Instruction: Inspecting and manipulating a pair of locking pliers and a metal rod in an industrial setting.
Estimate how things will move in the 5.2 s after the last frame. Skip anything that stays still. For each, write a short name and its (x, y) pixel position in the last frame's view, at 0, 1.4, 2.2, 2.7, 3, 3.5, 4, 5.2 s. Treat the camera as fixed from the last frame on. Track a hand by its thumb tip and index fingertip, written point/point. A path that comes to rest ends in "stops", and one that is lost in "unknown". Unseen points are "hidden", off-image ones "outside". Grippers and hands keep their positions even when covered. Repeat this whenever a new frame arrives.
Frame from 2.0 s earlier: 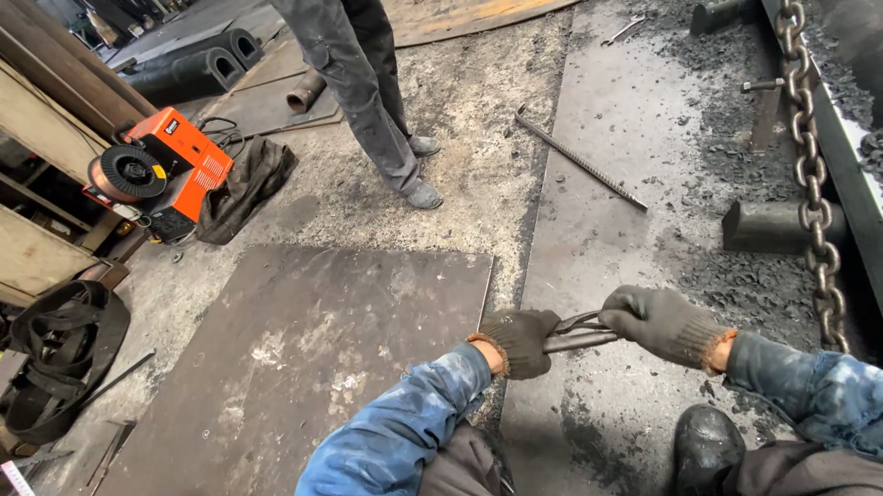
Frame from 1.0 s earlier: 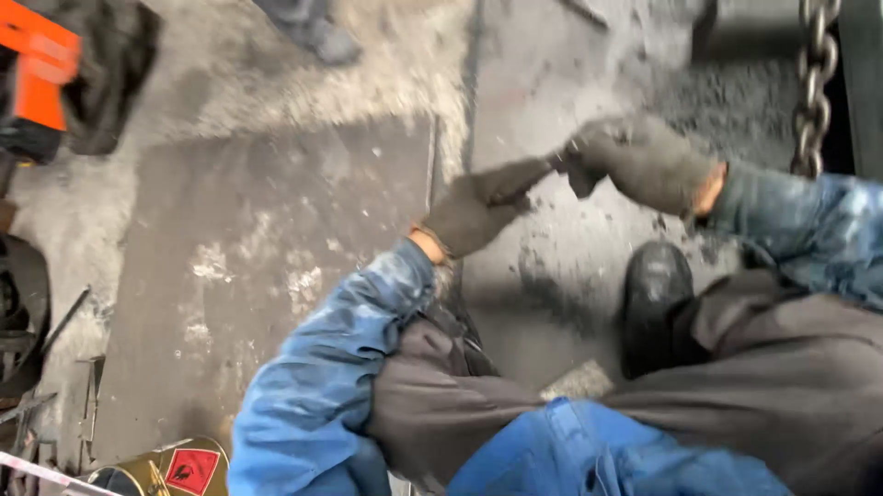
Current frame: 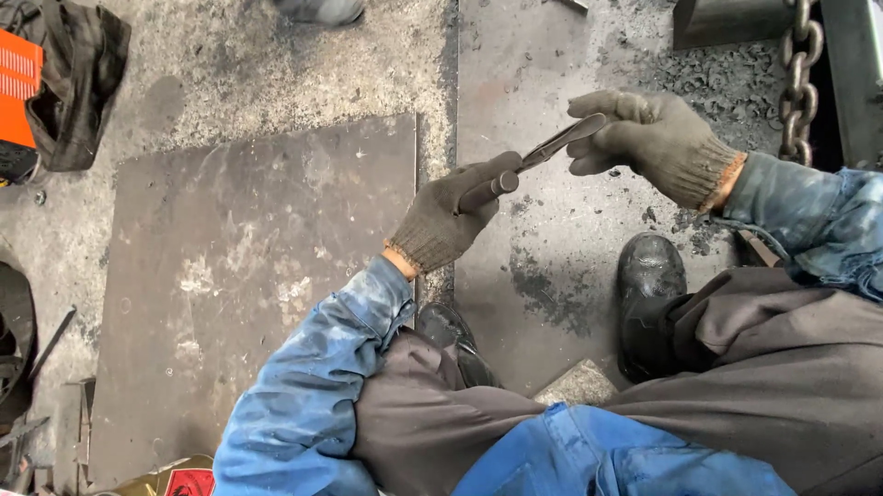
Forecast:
metal locking pliers: (513, 174) (514, 179) (502, 205) (505, 214) (507, 210) (501, 205) (503, 208) (513, 219)
left hand: (494, 203)/(505, 158) (502, 216)/(512, 155) (504, 222)/(526, 196) (506, 237)/(508, 215) (515, 239)/(514, 218) (517, 232)/(512, 211) (518, 237)/(519, 209) (508, 235)/(522, 214)
right hand: (599, 132)/(575, 111) (577, 124)/(572, 130) (543, 187)/(530, 176) (538, 199)/(527, 189) (536, 180)/(521, 185) (537, 177)/(520, 183) (544, 191)/(519, 184) (561, 153)/(539, 158)

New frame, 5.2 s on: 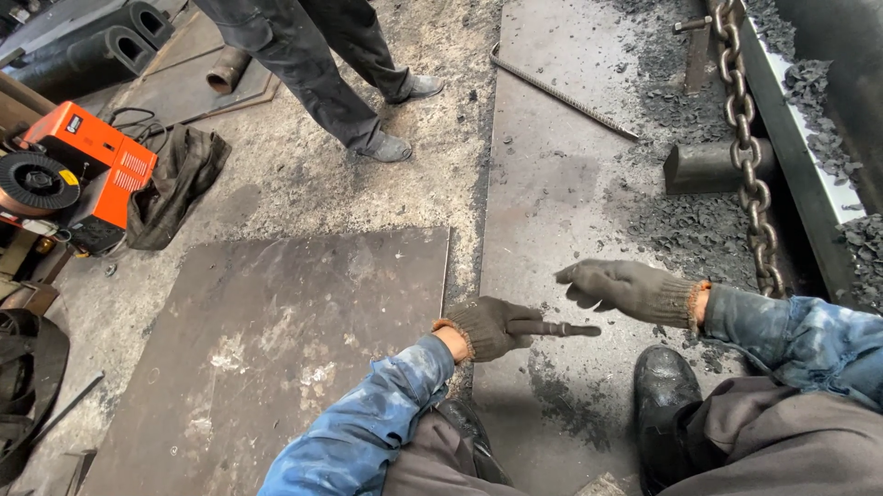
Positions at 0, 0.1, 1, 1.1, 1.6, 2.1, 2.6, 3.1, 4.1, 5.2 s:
metal locking pliers: (538, 328) (539, 335) (535, 324) (536, 323) (542, 318) (547, 327) (527, 356) (544, 318) (544, 322) (540, 313)
left hand: (533, 341)/(545, 324) (532, 346)/(550, 330) (529, 334)/(547, 322) (529, 333)/(548, 321) (530, 333)/(541, 314) (561, 354)/(574, 304) (558, 347)/(574, 313) (560, 345)/(541, 324) (561, 346)/(553, 332) (547, 326)/(551, 308)
right hand: (583, 277)/(563, 279) (579, 289)/(556, 290) (572, 313)/(572, 313) (573, 311)/(572, 310) (573, 298)/(570, 306) (565, 295)/(570, 307) (557, 287)/(547, 320) (566, 279)/(546, 291) (563, 315)/(555, 321) (599, 285)/(583, 289)

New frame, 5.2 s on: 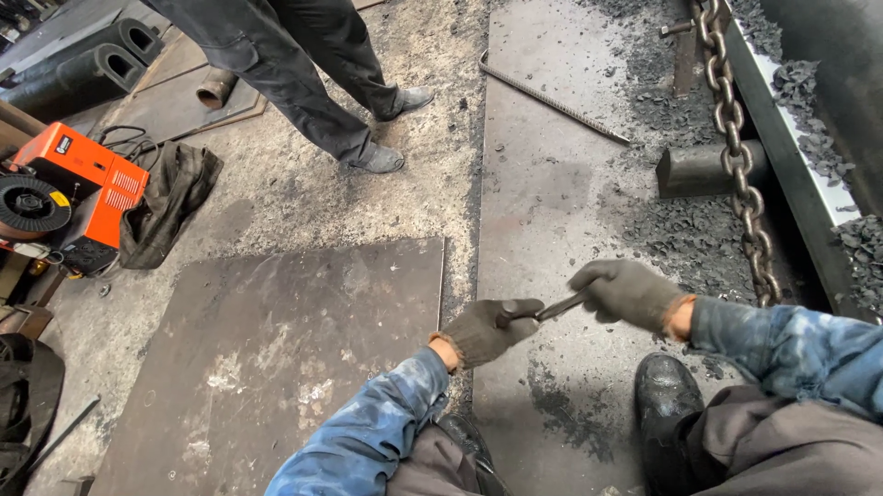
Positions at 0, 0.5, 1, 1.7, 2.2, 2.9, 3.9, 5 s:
metal locking pliers: (530, 316) (536, 325) (530, 320) (529, 319) (531, 321) (535, 313) (548, 328) (529, 292)
left hand: (536, 329)/(540, 311) (549, 356)/(547, 289) (570, 340)/(562, 330) (548, 339)/(543, 326) (552, 343)/(541, 336) (546, 328)/(549, 307) (568, 355)/(557, 281) (535, 304)/(533, 277)
right hand: (587, 286)/(572, 291) (581, 267)/(569, 267) (555, 286)/(535, 284) (547, 308)/(542, 299) (549, 321)/(536, 310) (565, 284)/(570, 276) (560, 272)/(551, 312) (583, 266)/(573, 265)

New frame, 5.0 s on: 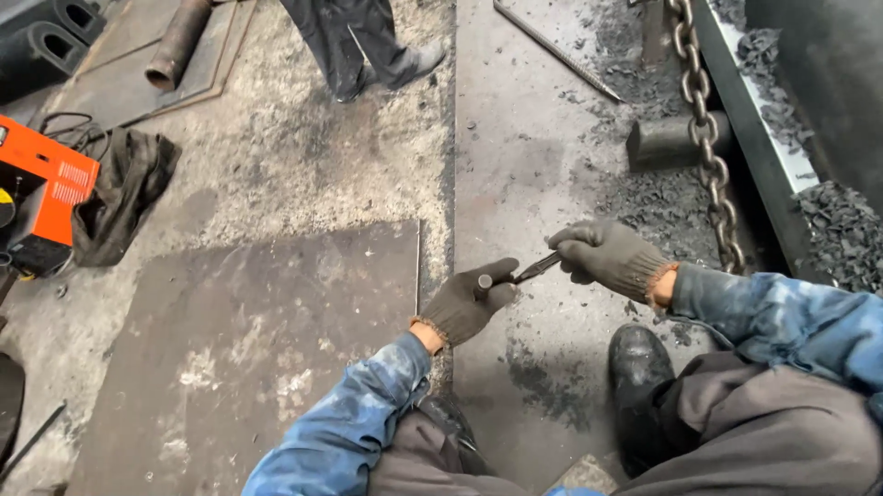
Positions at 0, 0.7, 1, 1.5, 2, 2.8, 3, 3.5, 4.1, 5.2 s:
metal locking pliers: (508, 280) (502, 227) (495, 223) (452, 273) (492, 240) (533, 289) (529, 296) (531, 300) (533, 263) (527, 263)
left hand: (513, 292)/(512, 264) (522, 246)/(514, 214) (522, 248)/(516, 231) (461, 242)/(459, 282) (460, 234)/(476, 225) (520, 335)/(495, 239) (517, 370)/(509, 250) (503, 364)/(519, 248) (495, 281)/(502, 251) (474, 280)/(474, 267)
right hand: (561, 250)/(551, 250) (514, 194)/(512, 218) (509, 195)/(503, 218) (497, 311)/(496, 261) (525, 275)/(519, 239) (572, 280)/(571, 261) (572, 283)/(560, 259) (559, 297)/(556, 262) (554, 261)/(570, 246) (555, 259)/(560, 246)

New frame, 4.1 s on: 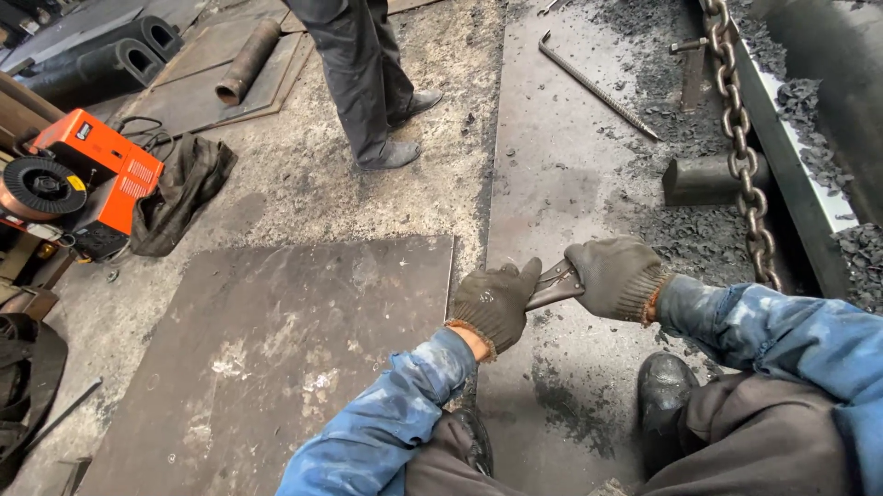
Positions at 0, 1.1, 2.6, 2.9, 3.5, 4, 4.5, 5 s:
metal locking pliers: (555, 284) (548, 283) (554, 274) (552, 268) (559, 283) (554, 308) (553, 307) (552, 286)
left hand: (518, 296)/(527, 269) (497, 294)/(498, 283) (538, 299)/(511, 269) (529, 285)/(503, 263) (526, 313)/(508, 279) (537, 371)/(530, 265) (527, 362)/(527, 264) (521, 302)/(521, 277)
right hand: (574, 284)/(591, 272) (576, 282)/(581, 271) (580, 277)/(587, 261) (574, 277)/(581, 260) (576, 291)/(581, 273) (578, 306)/(552, 270) (572, 305)/(546, 268) (557, 291)/(575, 272)

